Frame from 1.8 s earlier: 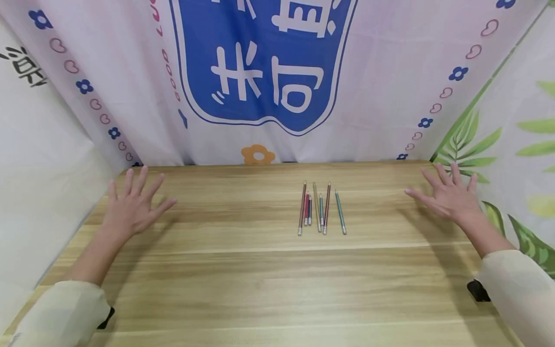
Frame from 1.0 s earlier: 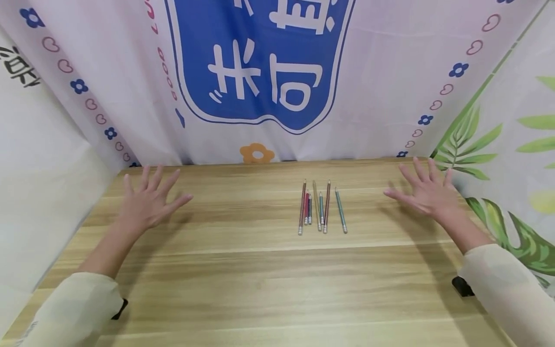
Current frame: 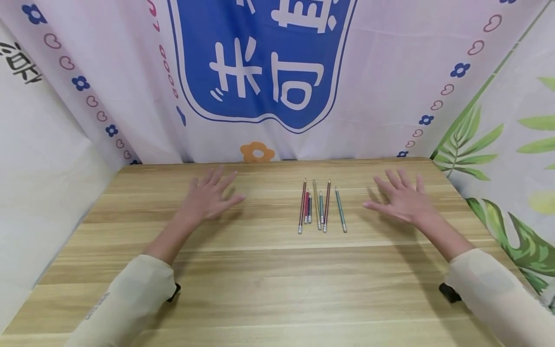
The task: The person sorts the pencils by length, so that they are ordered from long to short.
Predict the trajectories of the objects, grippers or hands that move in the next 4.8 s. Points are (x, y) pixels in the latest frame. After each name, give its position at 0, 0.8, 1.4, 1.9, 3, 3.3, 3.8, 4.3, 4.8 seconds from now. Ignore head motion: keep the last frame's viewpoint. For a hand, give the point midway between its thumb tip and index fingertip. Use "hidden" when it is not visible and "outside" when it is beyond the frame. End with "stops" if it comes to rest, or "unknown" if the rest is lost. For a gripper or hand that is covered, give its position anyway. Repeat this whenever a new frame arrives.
long red striped pencil: (303, 206) (303, 206) (303, 206) (303, 206) (290, 200) (287, 200) (279, 200) (262, 198) (239, 193)
left hand: (232, 184) (262, 196) (284, 207) (293, 211) (278, 213) (276, 214) (269, 214) (252, 211) (229, 207)
right hand: (363, 189) (351, 189) (344, 191) (337, 191) (330, 192) (327, 192) (322, 192) stops

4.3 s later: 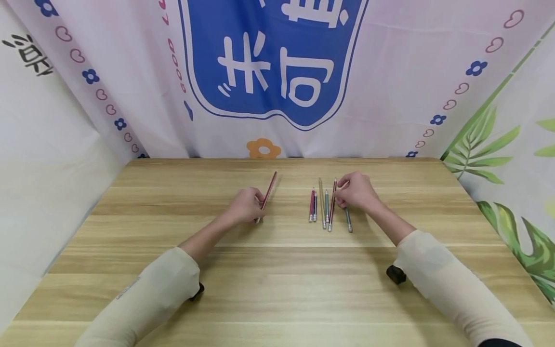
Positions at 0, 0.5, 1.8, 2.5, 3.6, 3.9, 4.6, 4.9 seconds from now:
long red striped pencil: (267, 196) (245, 190) (218, 188) (208, 190) (195, 195) (189, 199) (185, 208) (185, 208)
left hand: (258, 209) (235, 204) (210, 204) (201, 205) (186, 209) (181, 212) (176, 220) (177, 218)
right hand: (327, 191) (326, 194) (324, 198) (324, 200) (326, 192) (326, 186) (318, 185) (316, 185)

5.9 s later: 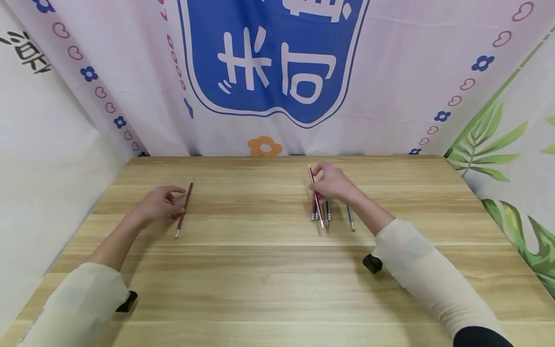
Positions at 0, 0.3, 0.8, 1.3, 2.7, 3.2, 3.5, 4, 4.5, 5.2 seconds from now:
long red striped pencil: (316, 197) (311, 197) (303, 196) (294, 197) (268, 202) (265, 204) (259, 205) (247, 205) (233, 208) (222, 205)
right hand: (304, 182) (299, 182) (292, 182) (284, 183) (258, 188) (254, 190) (249, 191) (238, 191) (225, 194) (213, 192)

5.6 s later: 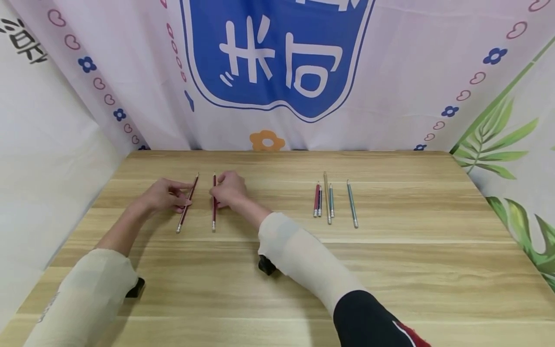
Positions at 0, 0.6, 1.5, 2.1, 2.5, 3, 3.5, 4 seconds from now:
long red striped pencil: (214, 201) (210, 199) (209, 200) (204, 200) (203, 201) (203, 201) (212, 203) (212, 203)
right hand: (207, 187) (203, 189) (203, 193) (196, 193) (195, 189) (196, 186) (209, 180) (230, 182)

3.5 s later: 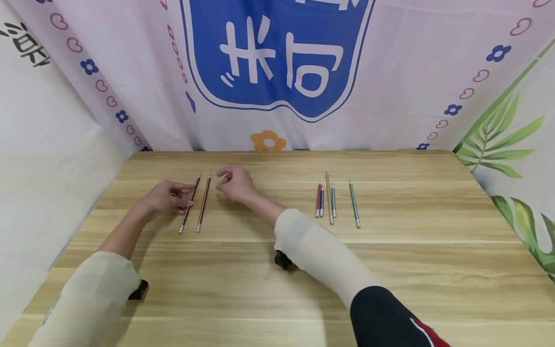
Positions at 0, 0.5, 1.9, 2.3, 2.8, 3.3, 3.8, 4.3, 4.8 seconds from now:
left hand: (187, 195) (187, 195) (216, 182) (231, 184) (250, 186) (266, 188) (278, 191) (284, 194) (303, 194)
right hand: (210, 180) (231, 183) (284, 185) (295, 185) (307, 186) (320, 185) (327, 188) (322, 189) (327, 188)

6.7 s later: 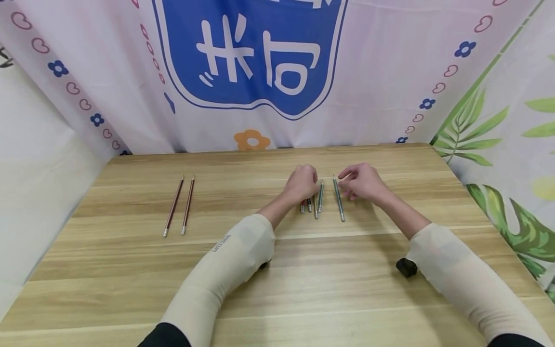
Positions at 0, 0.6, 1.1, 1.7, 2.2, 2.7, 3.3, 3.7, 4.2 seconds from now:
long yellow pencil: (314, 198) (313, 196) (313, 191) (310, 188) (301, 187) (286, 186) (270, 188) (258, 189) (248, 189)
left hand: (308, 187) (306, 185) (307, 182) (309, 178) (300, 177) (287, 177) (272, 178) (259, 180) (250, 179)

